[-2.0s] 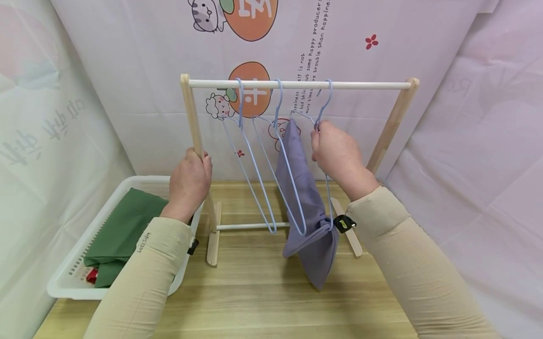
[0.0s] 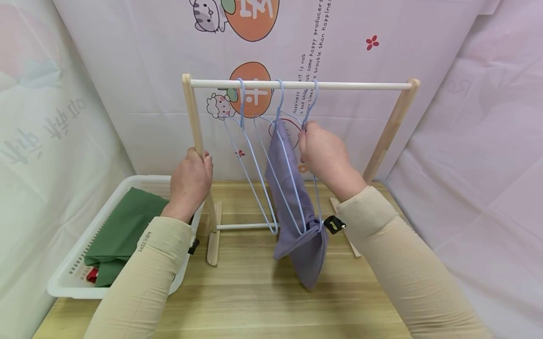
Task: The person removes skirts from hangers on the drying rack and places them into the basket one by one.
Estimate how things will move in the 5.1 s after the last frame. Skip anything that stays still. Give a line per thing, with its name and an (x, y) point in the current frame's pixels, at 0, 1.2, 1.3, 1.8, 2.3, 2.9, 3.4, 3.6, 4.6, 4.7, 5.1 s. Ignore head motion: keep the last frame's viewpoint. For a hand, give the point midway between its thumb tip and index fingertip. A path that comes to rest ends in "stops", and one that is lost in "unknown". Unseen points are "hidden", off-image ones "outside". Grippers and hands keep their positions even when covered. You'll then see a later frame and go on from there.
left hand: (210, 156) (210, 156) (210, 156) (210, 156) (211, 156) (212, 156) (213, 156) (213, 160) (206, 163) (209, 165) (226, 172)

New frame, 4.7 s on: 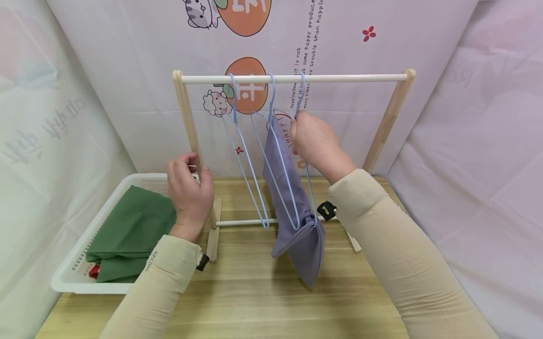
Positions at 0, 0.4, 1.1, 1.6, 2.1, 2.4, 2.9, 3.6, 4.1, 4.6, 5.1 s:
purple skirt: (292, 206) (292, 206) (292, 206) (292, 206) (292, 206) (292, 203) (289, 203) (285, 202) (283, 201) (280, 200) (277, 200)
left hand: (204, 162) (221, 169) (248, 185) (267, 196) (276, 199) (282, 200) (276, 200) (266, 197) (261, 193) (258, 193) (254, 193)

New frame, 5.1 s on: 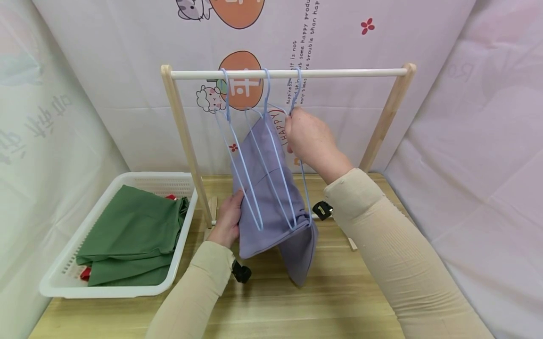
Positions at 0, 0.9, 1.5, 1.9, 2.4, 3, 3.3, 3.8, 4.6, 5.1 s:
left hand: (250, 192) (244, 194) (242, 194) (241, 195) (240, 197) (239, 198) (239, 199) (237, 200) (233, 201) (232, 203)

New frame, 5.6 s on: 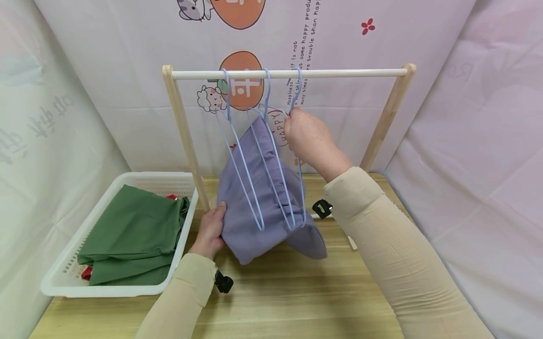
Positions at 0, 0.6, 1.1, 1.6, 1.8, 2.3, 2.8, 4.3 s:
purple skirt: (265, 200) (263, 201) (261, 203) (259, 204) (258, 205) (252, 206) (248, 206) (237, 207)
left hand: (232, 205) (227, 206) (221, 206) (212, 205) (208, 204) (198, 208) (189, 209) (166, 209)

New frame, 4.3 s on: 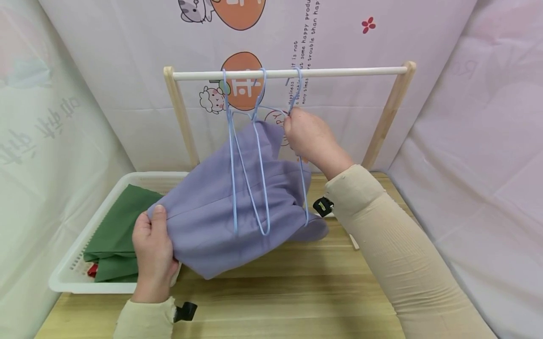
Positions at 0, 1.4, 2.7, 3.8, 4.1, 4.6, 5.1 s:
purple skirt: (238, 206) (232, 207) (205, 226) (161, 242) (157, 242) stops
left hand: (169, 208) (153, 210) (113, 195) (97, 177) (91, 171) (98, 170) (104, 177)

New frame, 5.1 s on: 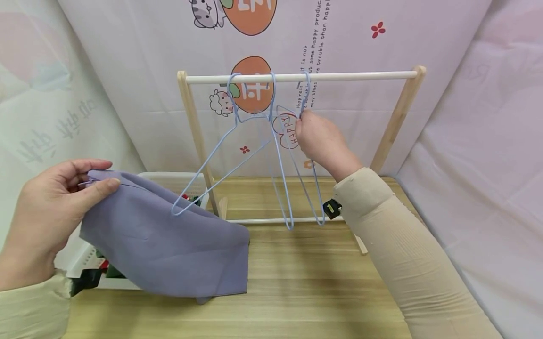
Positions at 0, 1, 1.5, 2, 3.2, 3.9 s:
purple skirt: (165, 242) (162, 242) (164, 242) (162, 241) (140, 237) (153, 211)
left hand: (119, 175) (125, 184) (124, 186) (120, 169) (121, 159) (118, 129)

